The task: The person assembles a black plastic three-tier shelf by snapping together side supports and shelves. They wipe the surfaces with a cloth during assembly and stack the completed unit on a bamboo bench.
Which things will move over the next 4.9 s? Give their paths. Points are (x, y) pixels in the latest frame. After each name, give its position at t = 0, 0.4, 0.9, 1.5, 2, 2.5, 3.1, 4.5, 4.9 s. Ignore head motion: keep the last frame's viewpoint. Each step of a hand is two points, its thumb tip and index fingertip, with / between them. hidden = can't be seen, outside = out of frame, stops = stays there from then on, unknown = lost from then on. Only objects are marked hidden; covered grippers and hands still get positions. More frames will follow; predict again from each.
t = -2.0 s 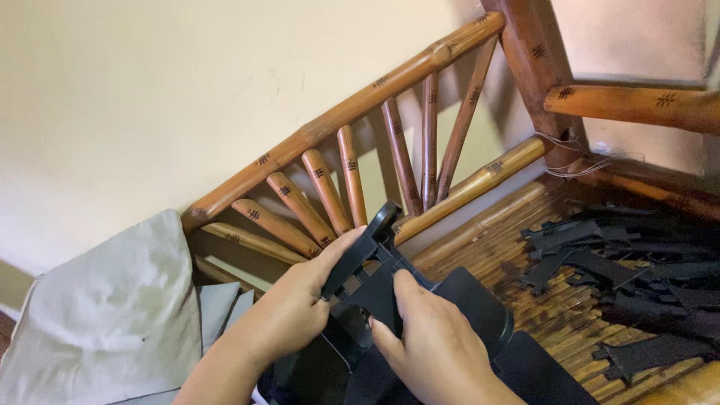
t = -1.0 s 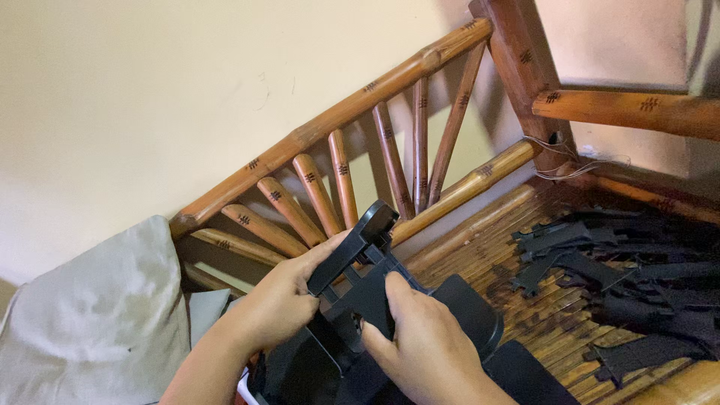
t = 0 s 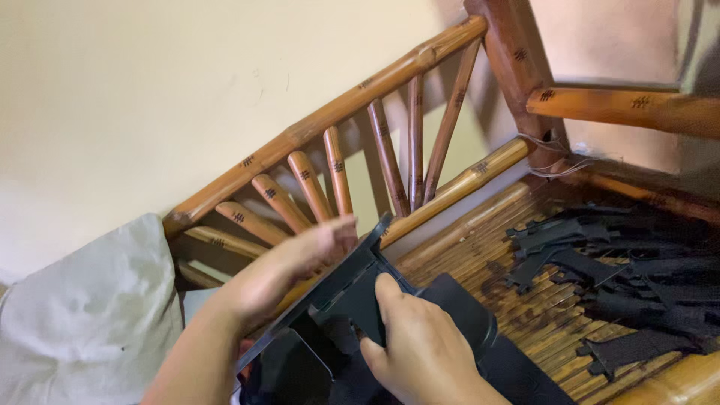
black plastic three-tier shelf: (394, 343) (416, 340) (420, 348) (448, 315) (409, 320) (424, 319) (394, 320) stops
left hand: (324, 234)/(352, 221) (351, 208)/(370, 214) (364, 192)/(370, 192) (360, 245)/(354, 242) (275, 304)/(281, 271) (299, 272)/(304, 250) (300, 249)/(290, 238) (313, 240)/(320, 224) (305, 240)/(313, 223)
right hand: (365, 343)/(387, 305) (365, 345)/(388, 313) (366, 331)/(387, 298) (327, 351)/(347, 316) (454, 231)/(476, 218) (456, 250)/(456, 239) (380, 282)/(401, 292) (376, 274)/(386, 241) (372, 275)/(384, 244)

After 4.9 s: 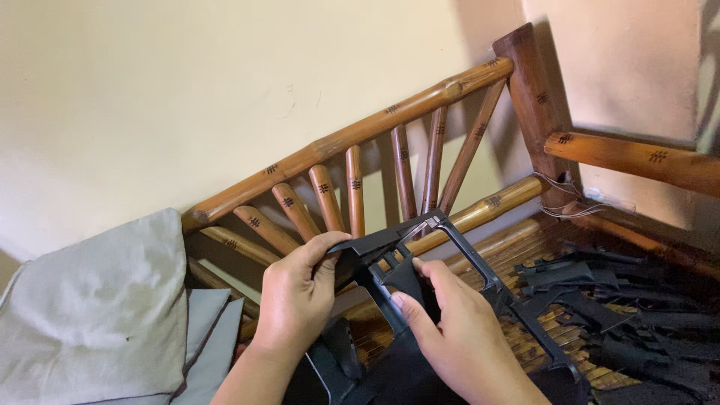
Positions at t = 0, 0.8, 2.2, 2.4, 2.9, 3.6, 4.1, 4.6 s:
black plastic three-tier shelf: (422, 343) (420, 343) (420, 340) (419, 340) (412, 341) (414, 339) (379, 338) (427, 342)
left hand: (338, 252)/(346, 236) (340, 258)/(347, 242) (344, 256)/(348, 241) (349, 262)/(353, 246) (342, 253)/(376, 250) (392, 242)/(408, 225) (353, 259)/(378, 245) (334, 369)/(310, 337)
right hand: (400, 295)/(412, 265) (398, 293)/(410, 265) (398, 287)/(414, 260) (400, 285)/(414, 255) (396, 285)/(410, 271) (384, 314)/(401, 288) (415, 327)/(406, 282) (502, 316)/(495, 298)

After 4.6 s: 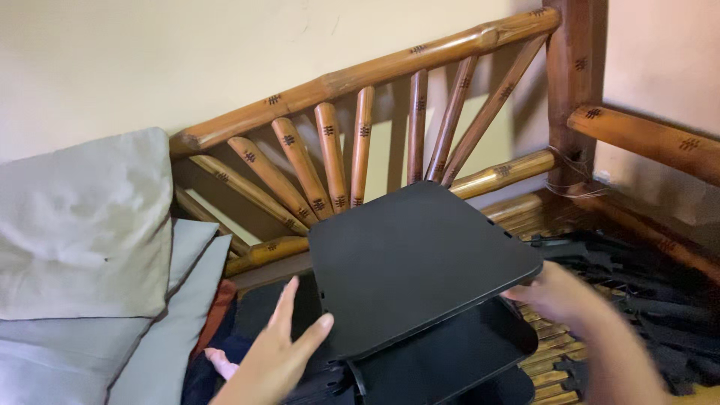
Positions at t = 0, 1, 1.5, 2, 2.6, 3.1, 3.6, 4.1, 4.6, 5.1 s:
black plastic three-tier shelf: (422, 304) (409, 274) (430, 295) (435, 294) (398, 274) (405, 266) stops
navy and pink cloth: (223, 364) (223, 364) (223, 364) (223, 364) (223, 364) (223, 364) (223, 364) (223, 364) (258, 361) (419, 346)
black plastic side support: hidden hidden hidden hidden hidden hidden hidden hidden (568, 330) (466, 379)
left hand: (330, 320)/(305, 287) (348, 277)/(333, 260) (347, 322)/(346, 305) (371, 331)/(371, 302) (331, 278)/(320, 251) (343, 339)/(349, 329) (345, 348)/(347, 344) (382, 369)/(381, 367) (273, 373)/(258, 360) (408, 391)/(395, 374)
right hand: (501, 286)/(495, 269) (478, 232)/(488, 216) (531, 314)/(532, 289) (544, 327)/(538, 283) (464, 239)/(473, 221) (517, 256)/(512, 260) (616, 340)/(617, 319) (602, 346)/(605, 324) (579, 337)/(584, 329) (460, 322)/(448, 336)

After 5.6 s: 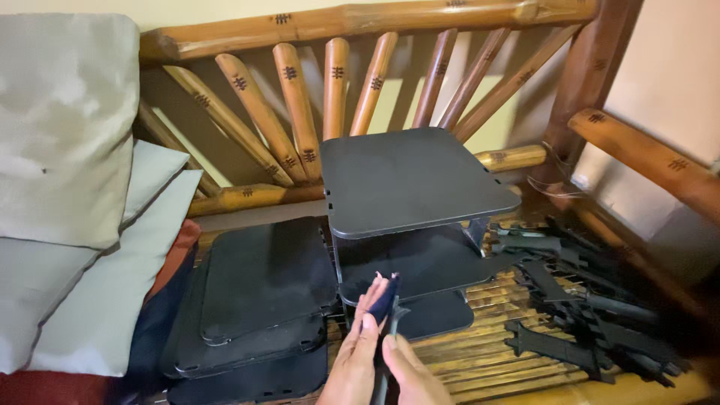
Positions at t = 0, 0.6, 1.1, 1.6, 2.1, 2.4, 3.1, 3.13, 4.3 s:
navy and pink cloth: (380, 298) (434, 353) (354, 301) (360, 328) (324, 319) (382, 346) (318, 282) (316, 272) (419, 269)
black plastic side support: (389, 343) (476, 293) (418, 318) (391, 329) (352, 315) (388, 311) (421, 310) (432, 303) (462, 82)
left hand: (370, 312)/(384, 282) (435, 369)/(430, 347) (332, 322)/(347, 289) (365, 322)/(369, 311) (345, 327)/(344, 310) (372, 371)/(383, 353) (322, 291)/(309, 266) (319, 278)/(306, 254) (416, 250)/(406, 228)
right hand: (392, 333)/(380, 320) (500, 250)/(447, 229) (367, 344)/(350, 328) (409, 305)/(392, 298) (405, 311)/(413, 342) (411, 297)/(400, 321) (410, 337)/(400, 302) (417, 326)/(410, 293) (467, 86)/(462, 81)

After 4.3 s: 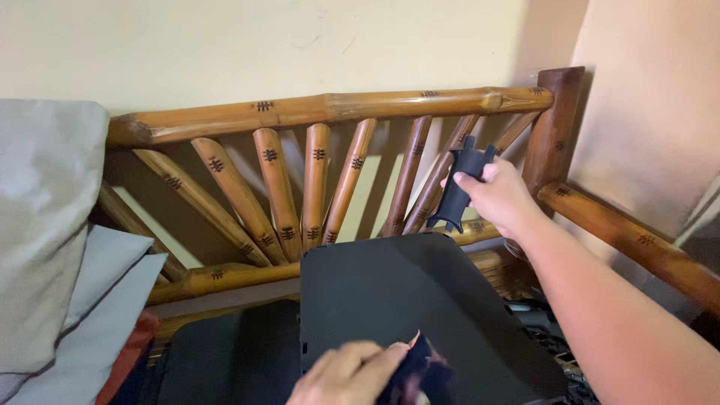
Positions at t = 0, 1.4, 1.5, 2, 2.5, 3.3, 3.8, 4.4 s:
navy and pink cloth: (419, 377) (422, 349) (419, 350) (409, 336) (418, 325) (421, 308) (422, 301) (428, 301)
black plastic side support: (460, 188) (445, 192) (444, 193) (447, 196) (444, 180) stops
left hand: (420, 376)/(407, 344) (400, 361)/(404, 346) (401, 361)/(405, 339) (467, 351)/(472, 330) (500, 400)/(471, 319) (500, 367)/(469, 301) (497, 349)/(466, 283) (486, 324)/(458, 273)
right hand: (458, 176)/(452, 170) (444, 187)/(454, 186) (443, 189)/(458, 191) (440, 194)/(452, 196) (478, 213)/(478, 206) outside (609, 387)/(601, 382) (634, 392)/(630, 389)

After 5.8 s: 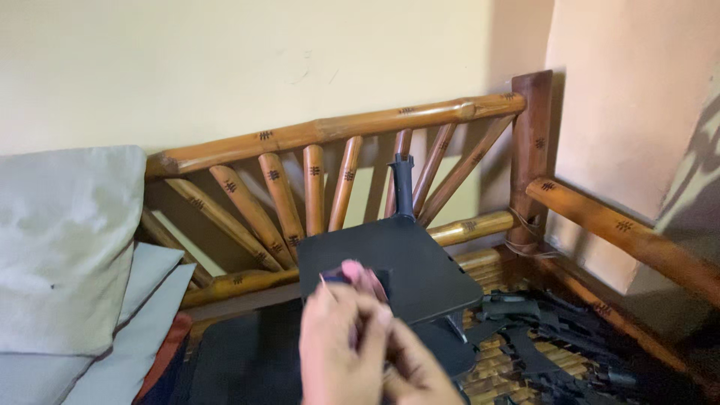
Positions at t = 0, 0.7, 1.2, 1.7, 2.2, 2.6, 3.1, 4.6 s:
navy and pink cloth: (354, 287) (342, 285) (364, 284) (371, 280) (363, 280) (384, 266) stops
black plastic side support: (380, 295) (372, 321) (395, 314) (379, 323) (274, 238) (249, 197) (280, 208) (287, 211)
left hand: (381, 321)/(371, 322) (358, 295)/(350, 302) (366, 278)/(358, 255) (350, 316)/(379, 287) (282, 241)/(276, 262) (257, 203)/(249, 220) (281, 212)/(271, 222) (287, 222)/(280, 224)
right hand: (371, 360)/(364, 321) (378, 354)/(369, 343) (419, 305)/(409, 307) (404, 308)/(391, 307) (340, 349)/(335, 312) (364, 312)/(367, 292) (360, 323)/(367, 300) (358, 318)/(369, 298)

